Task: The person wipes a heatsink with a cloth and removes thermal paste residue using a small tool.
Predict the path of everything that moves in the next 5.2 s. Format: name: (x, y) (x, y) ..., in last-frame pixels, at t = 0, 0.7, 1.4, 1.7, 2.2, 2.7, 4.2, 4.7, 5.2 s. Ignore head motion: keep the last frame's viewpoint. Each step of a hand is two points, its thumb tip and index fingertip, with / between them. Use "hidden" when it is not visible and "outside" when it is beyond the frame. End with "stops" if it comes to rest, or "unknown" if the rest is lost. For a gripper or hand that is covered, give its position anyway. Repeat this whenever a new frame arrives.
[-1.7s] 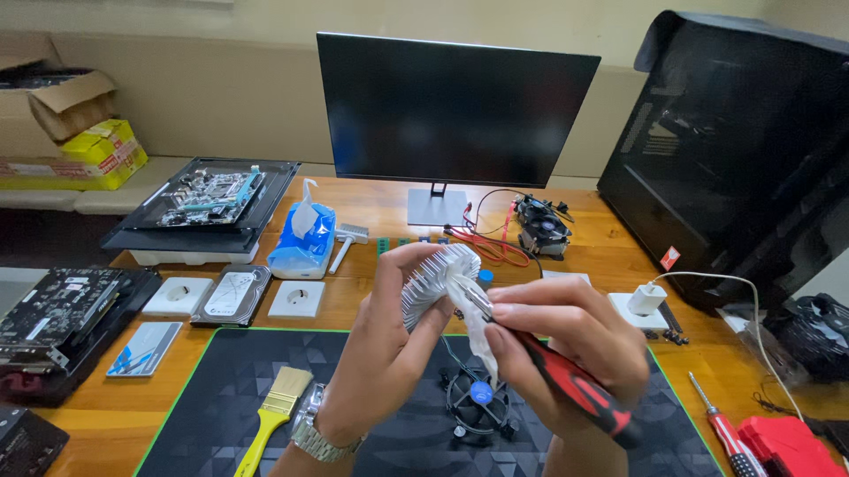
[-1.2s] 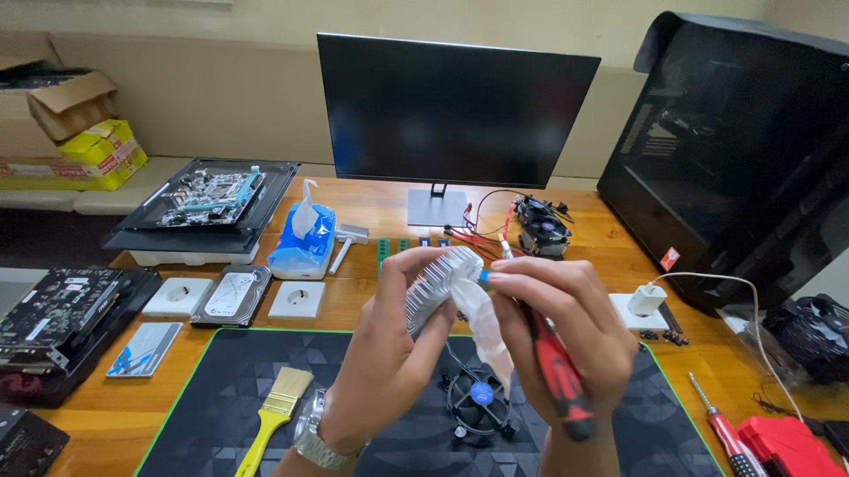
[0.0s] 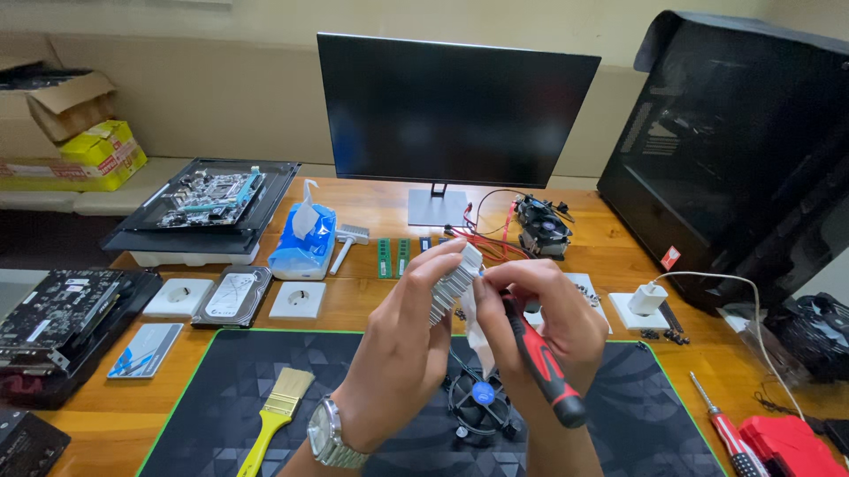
round aluminum heatsink: (454, 280) (437, 280) (431, 281) (442, 288) (445, 291) (447, 290) (430, 279) stops
white cleaning wipe: (475, 322) (472, 334) (471, 324) (478, 323) (490, 322) (466, 315) (453, 314) (465, 330) (449, 314)
red and black handled tool: (541, 358) (561, 367) (574, 393) (542, 378) (535, 390) (547, 389) (526, 375) (540, 379) (521, 391)
left hand: (451, 320)/(463, 259) (449, 306)/(435, 249) (447, 298)/(434, 253) (447, 306)/(449, 272) (444, 310)/(452, 273) (440, 306)/(454, 276) (445, 302)/(432, 247) (453, 306)/(444, 254) (443, 300)/(431, 256)
right hand: (480, 279)/(488, 283) (476, 320)/(515, 300) (504, 308)/(494, 300) (462, 293)/(471, 287) (466, 297)/(478, 293) (474, 295)/(480, 296) (465, 325)/(477, 312) (476, 334)/(481, 323) (456, 330)/(463, 328)

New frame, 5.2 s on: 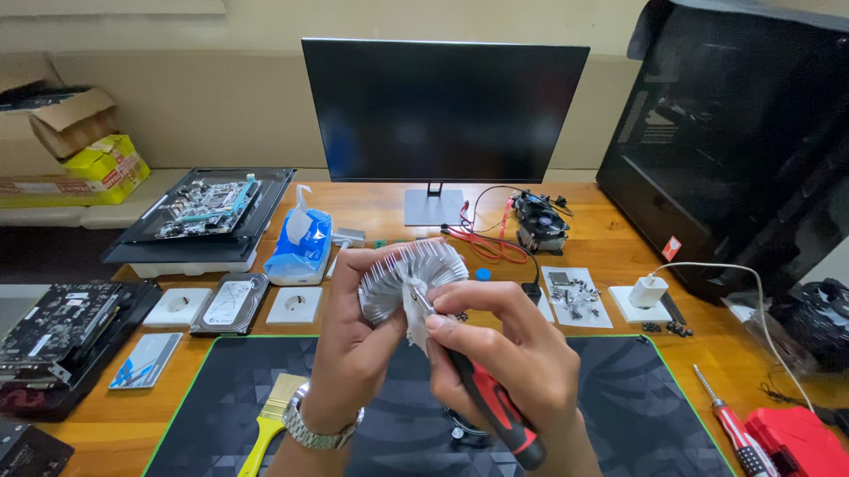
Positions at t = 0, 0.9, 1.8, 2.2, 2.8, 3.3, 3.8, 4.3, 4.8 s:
white cleaning wipe: (415, 315) (408, 328) (420, 331) (418, 342) (425, 339) (420, 339) (450, 340) (447, 344) (438, 336)
red and black handled tool: (487, 391) (480, 391) (491, 398) (489, 392) (528, 385) (501, 385) (538, 358) (562, 307) (566, 287)
left hand: (417, 301)/(404, 257) (406, 304)/(392, 254) (418, 312)/(407, 256) (416, 305)/(410, 254) (428, 309)/(425, 261) (416, 300)/(429, 259) (433, 303)/(423, 257) (436, 304)/(433, 264) (437, 304)/(427, 258)
right hand: (423, 331)/(427, 328) (415, 338)/(417, 326) (427, 336)/(430, 325) (432, 333)/(428, 330) (453, 337)/(484, 330) (433, 330)/(457, 332) (441, 309)/(461, 291) (462, 296)/(472, 279) (470, 292)/(477, 276)

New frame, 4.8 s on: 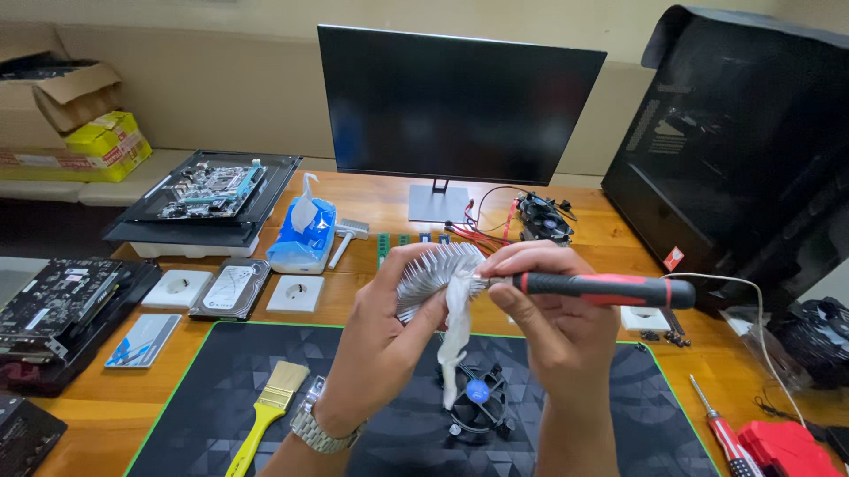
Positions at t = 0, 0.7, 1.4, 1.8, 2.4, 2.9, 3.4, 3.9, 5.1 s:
white cleaning wipe: (456, 331) (447, 337) (427, 283) (432, 330) (452, 342) (505, 293) (558, 273) (534, 307) (517, 318)
red and black handled tool: (590, 289) (566, 307) (567, 313) (565, 313) (514, 351) (561, 332) (632, 331) (590, 355) (571, 363)
left hand: (453, 300)/(443, 253) (445, 292)/(432, 255) (459, 307)/(432, 254) (452, 317)/(434, 257) (444, 297)/(431, 254) (463, 306)/(452, 264) (438, 298)/(439, 255) (436, 295)/(435, 251) (446, 301)/(428, 250)
right hand: (491, 289)/(499, 273) (463, 293)/(477, 278) (473, 279)/(488, 265) (468, 289)/(481, 274) (456, 283)/(467, 265) (515, 289)/(509, 263) (520, 268)/(546, 246) (517, 269)/(533, 268) (527, 282)/(531, 268)

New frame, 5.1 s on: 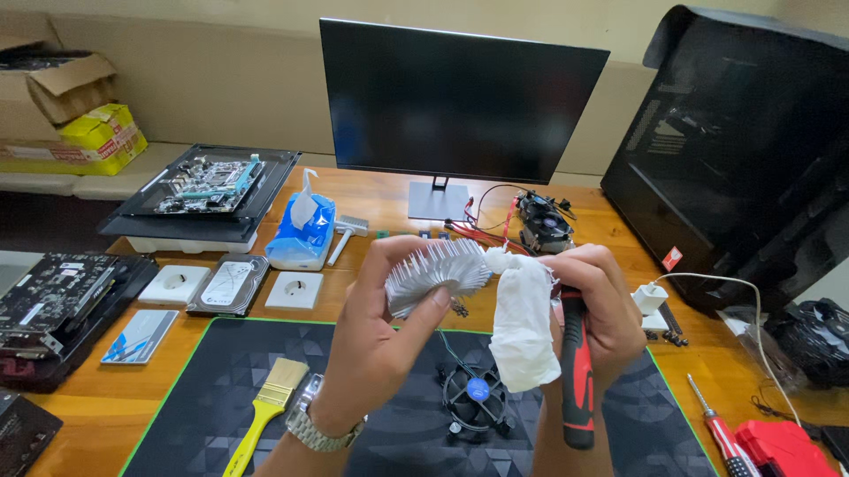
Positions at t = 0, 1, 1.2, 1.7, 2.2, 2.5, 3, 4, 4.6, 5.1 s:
white cleaning wipe: (523, 318) (495, 313) (493, 302) (498, 313) (503, 294) (504, 308) (492, 293) (469, 261) (462, 248) (465, 248)
red and black handled tool: (577, 364) (545, 366) (544, 366) (546, 369) (680, 391) (621, 392) (590, 381) (577, 370) (545, 315) (539, 315)
left hand: (450, 300)/(432, 249) (466, 310)/(450, 260) (462, 306)/(458, 258) (460, 308)/(477, 274) (456, 303)/(477, 275) (458, 304)/(478, 273) (460, 310)/(474, 282) (451, 295)/(420, 236) (451, 284)/(419, 223) (455, 286)/(425, 227)
right hand: (533, 282)/(536, 268) (512, 311)/(513, 271) (506, 291)/(515, 268) (521, 317)/(514, 265) (620, 338)/(590, 282) (525, 349)/(585, 338) (497, 324)/(537, 314) (480, 324)/(519, 309) (475, 294)/(486, 270) (470, 296)/(484, 267)

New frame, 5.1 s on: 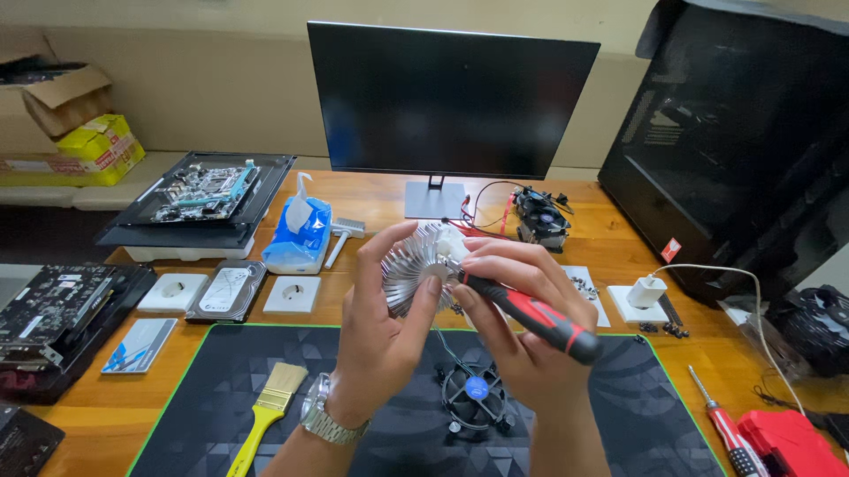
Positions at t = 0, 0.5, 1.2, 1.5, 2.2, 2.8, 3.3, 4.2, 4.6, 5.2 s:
white cleaning wipe: (452, 248) (465, 279) (459, 276) (465, 301) (460, 298) (454, 285) (457, 288) (459, 290) stops
red and black handled tool: (525, 313) (543, 310) (522, 321) (533, 312) (552, 291) (541, 308) (565, 301) (554, 309) (552, 316) (565, 308)
left hand: (444, 286)/(412, 227) (439, 282)/(412, 226) (441, 284)/(414, 229) (442, 288)/(425, 234) (449, 289)/(430, 235) (442, 284)/(415, 225) (446, 290)/(419, 230) (444, 289)/(419, 231) (438, 287)/(415, 230) (447, 292)/(424, 234)
right hand: (456, 296)/(469, 266) (473, 290)/(483, 266) (461, 298)/(460, 273) (472, 293)/(476, 269) (487, 269)/(501, 248) (471, 288)/(484, 261) (493, 273)/(511, 253) (480, 287)/(495, 263) (473, 298)/(487, 273) (488, 276)/(513, 252)

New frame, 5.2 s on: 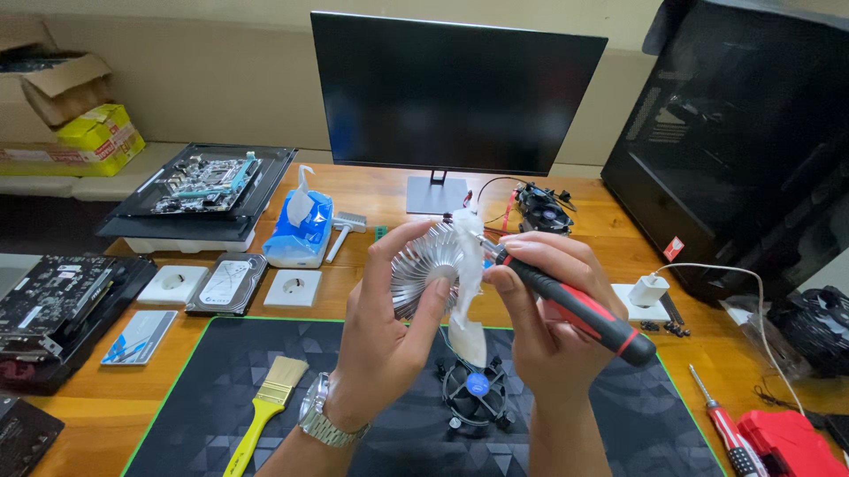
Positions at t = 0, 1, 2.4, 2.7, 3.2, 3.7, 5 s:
round aluminum heatsink: (430, 270) (427, 262) (375, 265) (392, 264) (436, 321) (416, 294) (349, 413)
white cleaning wipe: (467, 288) (426, 455) (442, 414) (485, 304) (467, 266) (498, 263) (390, 389)
red and black handled tool: (570, 305) (636, 301) (502, 449) (585, 298) (494, 269) (563, 238) (435, 350)
left hand: (450, 288)/(427, 228) (432, 273)/(414, 222) (382, 289)/(348, 203) (395, 280)/(373, 206) (446, 328)/(459, 275) (424, 301)/(424, 265) (346, 413)/(321, 406)
right hand: (492, 272)/(518, 248) (548, 265)/(562, 265) (467, 424)/(475, 415) (494, 305)/(492, 294) (467, 292)/(465, 300) (493, 268)/(510, 263) (393, 370)/(393, 362)

